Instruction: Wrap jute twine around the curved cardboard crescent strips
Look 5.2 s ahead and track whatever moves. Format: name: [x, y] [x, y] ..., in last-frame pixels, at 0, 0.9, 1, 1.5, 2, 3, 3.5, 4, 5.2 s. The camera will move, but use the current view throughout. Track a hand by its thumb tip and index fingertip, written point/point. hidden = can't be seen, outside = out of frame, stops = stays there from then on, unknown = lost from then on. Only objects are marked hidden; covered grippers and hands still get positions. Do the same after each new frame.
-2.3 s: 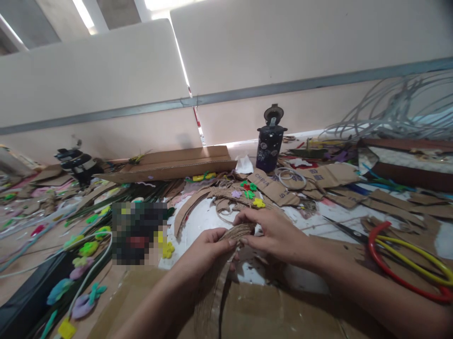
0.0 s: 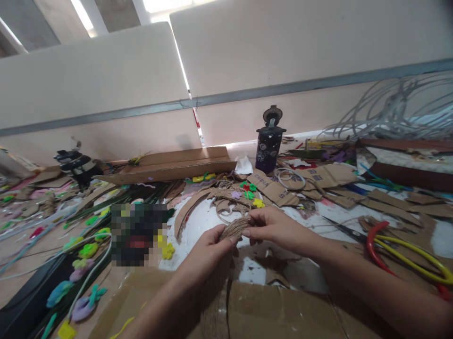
twine-covered cardboard crescent: [225, 249] [229, 248] [229, 248] [224, 255] [227, 261] outside outside outside hidden
scissors with red and yellow handles: [385, 247] [385, 247] [385, 247] [385, 247] [385, 247] [362, 231] outside hidden hidden
left hand: [242, 240]/[242, 236] [246, 242]/[245, 242] [245, 244]/[244, 244] [242, 243]/[240, 242] [250, 241]/[238, 235] outside/[304, 333] outside outside unknown
right hand: [243, 234]/[247, 237] [244, 241]/[244, 240] [244, 242]/[245, 240] [241, 234]/[238, 225] [383, 270]/[363, 250] [371, 248]/[373, 237] outside unknown

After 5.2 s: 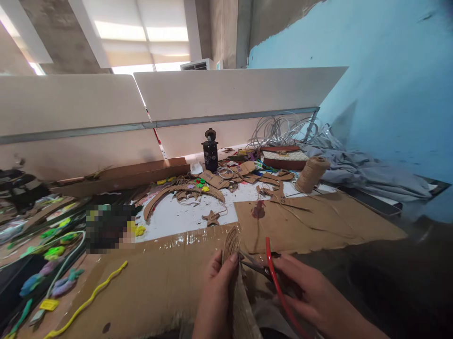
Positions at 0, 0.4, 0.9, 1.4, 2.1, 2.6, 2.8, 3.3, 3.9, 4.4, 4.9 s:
twine-covered cardboard crescent: [238, 290] [243, 292] [242, 290] [232, 280] [239, 275] [227, 219] [227, 219] [197, 200] [192, 184] [192, 201] [184, 208]
scissors with red and yellow handles: [275, 276] [273, 273] [272, 269] [291, 221] [310, 227] [310, 227] [310, 227] [310, 227] [310, 227] hidden hidden
jute twine strand: [256, 240] [259, 240] [256, 233] [247, 233] [247, 233] [247, 233] [247, 233] [238, 250] [232, 172] [179, 183] [177, 198]
left hand: [240, 251]/[238, 247] [249, 256]/[246, 251] [248, 253]/[243, 251] [237, 250]/[236, 245] [252, 257]/[248, 248] [218, 250]/[219, 247] [220, 250]/[220, 249] [192, 228]/[185, 230] [188, 207]/[183, 205] [183, 210]/[182, 214] [183, 210]/[185, 214]
right hand: [271, 293]/[258, 274] [272, 283]/[259, 268] [267, 278]/[260, 272] [296, 225]/[285, 215] [248, 258]/[233, 250] [252, 205]/[254, 213] [250, 204]/[253, 210] [242, 241]/[238, 244] [242, 171]/[242, 169] [196, 194]/[197, 197] [189, 209]/[190, 212]

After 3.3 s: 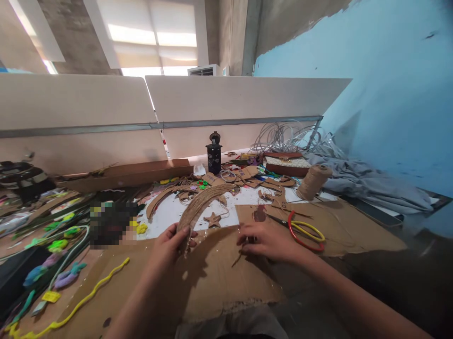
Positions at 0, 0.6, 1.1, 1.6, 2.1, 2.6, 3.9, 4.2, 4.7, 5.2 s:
twine-covered cardboard crescent: [201, 201] [196, 184] [195, 202] [186, 208] [185, 210] [185, 211] [186, 210] [186, 210] [190, 210] [190, 210]
jute twine strand: [241, 250] [240, 174] [186, 183] [181, 198] [183, 199] [183, 200] [183, 201] [183, 201] stops
left hand: [196, 228]/[188, 230] [191, 207]/[187, 205] [186, 210]/[184, 214] [185, 210]/[187, 214] [187, 210]/[188, 214] [190, 214]/[188, 213] [189, 214]/[186, 215] stops
right hand: [244, 243]/[240, 246] [247, 174]/[247, 172] [200, 195]/[200, 198] [191, 209]/[192, 212] [192, 210]/[192, 213] [191, 212]/[194, 213] [190, 212]/[192, 213] [193, 212]/[193, 212] stops

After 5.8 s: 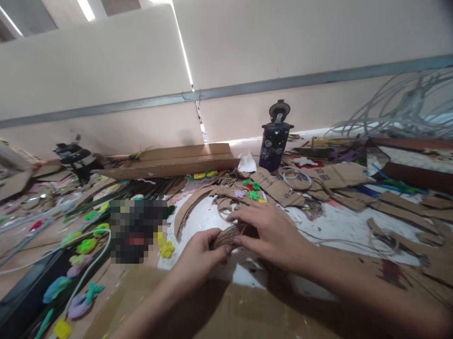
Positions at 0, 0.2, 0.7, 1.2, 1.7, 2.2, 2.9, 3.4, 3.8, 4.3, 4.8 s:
twine-covered cardboard crescent: [232, 233] [229, 221] [231, 224] [232, 224] [232, 226] [242, 223] [242, 225] [240, 231] [240, 234] [237, 234] [234, 238]
jute twine strand: [235, 238] [238, 220] [238, 225] [238, 229] [239, 232] [244, 229] [243, 231] [243, 237] [241, 241] [243, 237] [241, 237]
left hand: [236, 246]/[232, 249] [237, 236]/[230, 239] [234, 241]/[228, 242] [234, 243]/[231, 242] [235, 244]/[235, 240] [237, 245]/[232, 243] [234, 243]/[235, 241] [238, 246]/[231, 248] [241, 248]/[237, 248] [242, 251]/[237, 252] [243, 249]/[243, 244]
right hand: [238, 235]/[229, 223] [245, 219]/[236, 216] [243, 223]/[242, 229] [241, 227]/[244, 234] [243, 228]/[243, 221] [249, 230]/[247, 225] [249, 231]/[247, 225] [248, 236]/[245, 231] [245, 240]/[241, 231] [248, 235]/[239, 229] [246, 234]/[237, 229]

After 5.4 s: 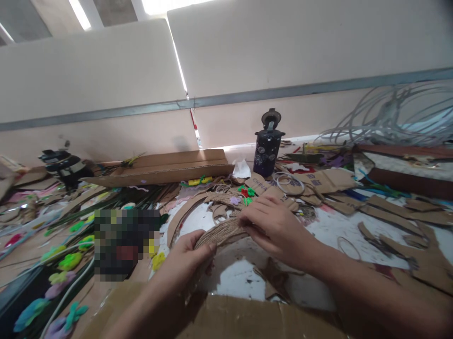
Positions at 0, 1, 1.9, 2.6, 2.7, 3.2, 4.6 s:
twine-covered cardboard crescent: [226, 232] [225, 242] [229, 251] [227, 251] [227, 252] [223, 249] [222, 250]
jute twine strand: [241, 226] [234, 244] [236, 256] [236, 258] [236, 258] [235, 249] [235, 248]
left hand: [222, 244]/[214, 252] [232, 254]/[233, 243] [238, 264]/[235, 260] [236, 265]/[238, 258] [238, 266]/[240, 260] [235, 264]/[234, 253] [238, 263]/[233, 256]
right hand: [248, 222]/[245, 227] [239, 243]/[239, 245] [240, 257]/[228, 238] [240, 256]/[229, 239] [240, 256]/[229, 240] [239, 246]/[231, 238] [242, 244]/[244, 252]

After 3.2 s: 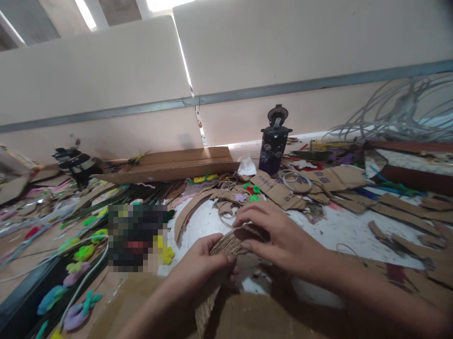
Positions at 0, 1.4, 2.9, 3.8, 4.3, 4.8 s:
twine-covered cardboard crescent: [231, 244] [229, 245] [228, 251] [230, 257] [227, 264] [228, 263]
right hand: [246, 241]/[239, 233] [249, 240]/[252, 248] [248, 239]/[245, 243] [248, 250]/[249, 251] [249, 246]/[246, 247] [250, 251]/[248, 250]

